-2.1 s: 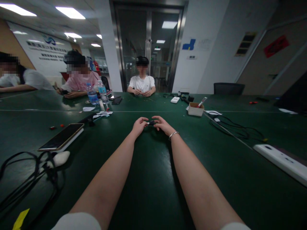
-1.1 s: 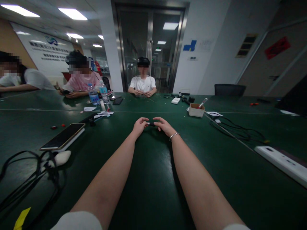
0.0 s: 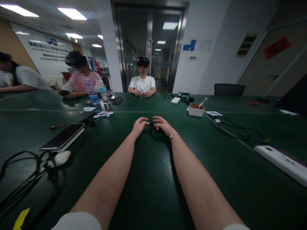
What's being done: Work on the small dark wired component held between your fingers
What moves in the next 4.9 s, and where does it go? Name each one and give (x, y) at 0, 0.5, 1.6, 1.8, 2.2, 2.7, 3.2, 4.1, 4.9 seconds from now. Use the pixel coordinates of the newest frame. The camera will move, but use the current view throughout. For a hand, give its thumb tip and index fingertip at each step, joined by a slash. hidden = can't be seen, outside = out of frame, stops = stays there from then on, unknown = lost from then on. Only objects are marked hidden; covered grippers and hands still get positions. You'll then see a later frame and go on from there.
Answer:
left hand: (146, 123)/(148, 120) (150, 123)/(150, 122) (148, 119)/(148, 127) (150, 122)/(150, 125) (151, 123)/(150, 123) (150, 120)/(148, 128) (149, 120)/(147, 129) (149, 122)/(150, 121) (132, 110)/(130, 103)

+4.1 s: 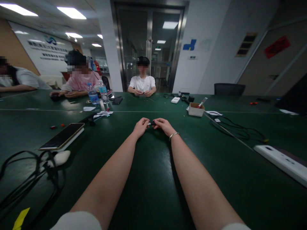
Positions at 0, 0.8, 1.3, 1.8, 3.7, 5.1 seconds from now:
left hand: (149, 121)/(150, 121) (132, 110)/(129, 103) unknown

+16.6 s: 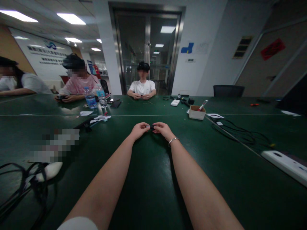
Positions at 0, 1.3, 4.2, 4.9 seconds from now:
left hand: (151, 128)/(150, 127) (150, 127)/(149, 130) (162, 129)/(165, 122) (147, 126)/(148, 129)

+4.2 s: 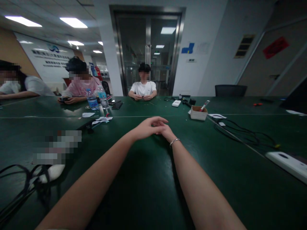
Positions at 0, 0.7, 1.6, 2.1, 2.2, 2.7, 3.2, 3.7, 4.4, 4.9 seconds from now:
left hand: (163, 130)/(167, 124) (149, 127)/(149, 130) (151, 129)/(150, 128) stops

